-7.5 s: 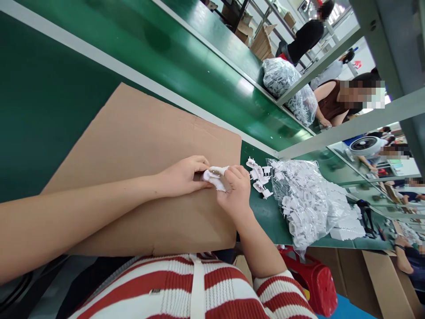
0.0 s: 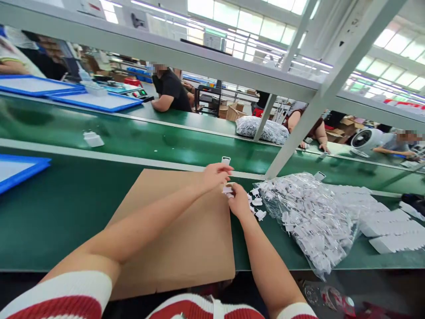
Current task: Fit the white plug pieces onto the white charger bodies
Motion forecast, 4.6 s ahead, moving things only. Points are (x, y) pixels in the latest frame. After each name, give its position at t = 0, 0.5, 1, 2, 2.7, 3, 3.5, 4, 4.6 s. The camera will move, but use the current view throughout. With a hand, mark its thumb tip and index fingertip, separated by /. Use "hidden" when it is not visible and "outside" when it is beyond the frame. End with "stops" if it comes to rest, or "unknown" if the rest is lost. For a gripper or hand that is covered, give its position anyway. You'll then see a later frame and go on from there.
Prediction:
white charger body: (226, 160) (219, 160) (207, 188) (207, 205) stops
white plug piece: (227, 191) (217, 197) (222, 189) (217, 206) (218, 204) (218, 204) (217, 203) (214, 202) (210, 196)
left hand: (228, 173)/(234, 170) (225, 163)/(221, 154) (211, 190)/(212, 185) (210, 206)/(211, 205) (210, 206)/(211, 205) (210, 205)/(211, 205) (211, 207)/(211, 206) (199, 201)/(208, 192) (201, 209)/(197, 196)
right hand: (226, 191)/(226, 186) (217, 196)/(219, 190) (224, 189)/(226, 183) (215, 205)/(209, 202) (215, 208)/(209, 203) (217, 207)/(210, 205) (214, 207)/(210, 203) (207, 204)/(206, 190) (204, 209)/(211, 190)

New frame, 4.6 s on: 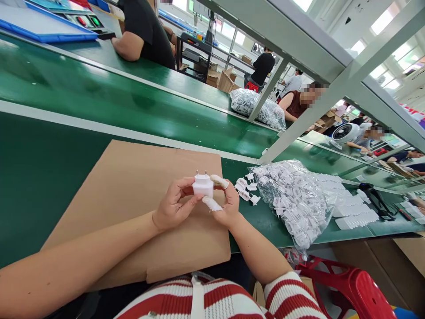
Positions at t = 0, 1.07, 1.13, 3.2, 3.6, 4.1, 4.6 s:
white charger body: (203, 189) (193, 183) (193, 181) (155, 126) stops
white plug piece: (202, 178) (182, 177) (181, 174) (153, 118) stops
white charger body: hidden (265, 152) (265, 152) (235, 158) (211, 185) (205, 186) (209, 187)
left hand: (199, 197)/(195, 183) (207, 188)/(204, 181) (207, 187)/(202, 181) (225, 161)/(222, 154) (213, 193)/(209, 179) (209, 194)/(210, 183) (209, 195)/(213, 181)
right hand: (203, 197)/(212, 177) (201, 192)/(206, 172) (205, 189)/(210, 169) (219, 184)/(221, 175) (218, 178)/(217, 173) (213, 182)/(213, 178) (216, 180)/(215, 176)

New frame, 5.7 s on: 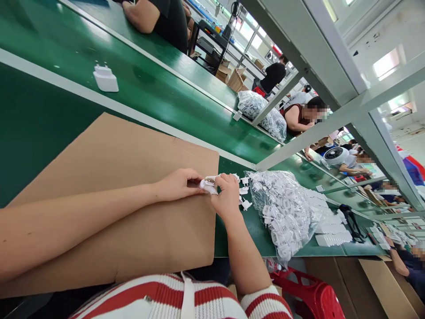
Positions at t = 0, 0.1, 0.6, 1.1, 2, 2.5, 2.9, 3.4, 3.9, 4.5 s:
white charger body: (205, 185) (205, 184) (205, 176) (203, 184) (198, 190) (198, 191) (194, 197) (192, 196) (194, 190) (196, 191)
white plug piece: (210, 183) (210, 182) (207, 174) (207, 183) (201, 190) (202, 191) (197, 196) (196, 196) (197, 189) (200, 190)
left hand: (207, 191)/(206, 186) (207, 191)/(206, 185) (203, 180)/(205, 174) (196, 183)/(208, 177) (191, 186)/(204, 187) (196, 190)/(204, 189) (192, 182)/(201, 193) (190, 179)/(200, 192) (193, 169)/(198, 192) (194, 189)/(211, 185)
right hand: (215, 191)/(211, 188) (214, 190)/(209, 185) (201, 184)/(209, 168) (208, 188)/(210, 177) (199, 196)/(205, 183) (198, 198)/(206, 186) (191, 206)/(202, 193) (193, 204)/(201, 190) (189, 200)/(201, 188) (197, 197)/(205, 185)

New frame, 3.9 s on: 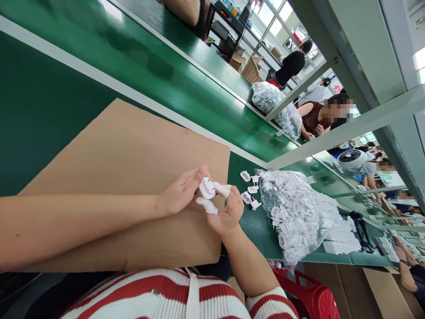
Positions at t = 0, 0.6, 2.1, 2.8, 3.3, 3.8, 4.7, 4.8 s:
white charger body: hidden hidden (229, 196) (224, 180) (232, 162) (228, 136) (238, 121) (238, 121)
white plug piece: hidden hidden (236, 191) (224, 175) (233, 157) (230, 130) (247, 111) (247, 111)
white plug piece: hidden hidden hidden hidden (234, 173) (223, 176) (218, 177) (219, 174)
left hand: (206, 166)/(209, 190) (206, 188)/(224, 184) (213, 166)/(219, 165) (207, 167)/(202, 156) (219, 153)/(210, 143) (225, 137)/(212, 114) (221, 182)/(218, 166) (221, 181)/(216, 166)
right hand: (199, 198)/(213, 187) (208, 196)/(217, 185) (206, 190)/(222, 171) (234, 181)/(244, 171) (233, 179)/(236, 173) (222, 182)/(225, 178) (215, 175)/(220, 171) (218, 174)/(221, 172)

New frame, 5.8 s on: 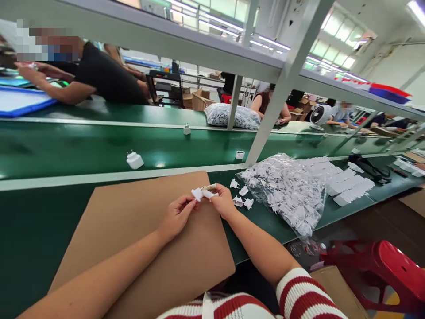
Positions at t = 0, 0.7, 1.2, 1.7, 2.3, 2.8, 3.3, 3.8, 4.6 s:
white charger body: (240, 155) (240, 155) (240, 155) (240, 155) (240, 155) (203, 167) (182, 209) (187, 209) (187, 210)
white plug piece: (198, 193) (196, 196) (198, 195) (198, 205) (191, 214) (196, 206) (202, 195) (192, 203) (193, 206)
left hand: (196, 201)/(196, 204) (195, 200)/(194, 203) (189, 195)/(192, 202) (179, 192)/(179, 191) (214, 161)/(202, 153) (206, 169)/(204, 165) (189, 215)/(190, 193) (194, 214)/(189, 210) (195, 214)/(190, 214)
right hand: (200, 195)/(202, 191) (198, 198)/(200, 188) (200, 195)/(199, 189) (196, 208)/(195, 201) (194, 219)/(194, 211) (201, 210)/(197, 204) (199, 195)/(199, 190) (195, 204)/(192, 201) (200, 211)/(193, 207)

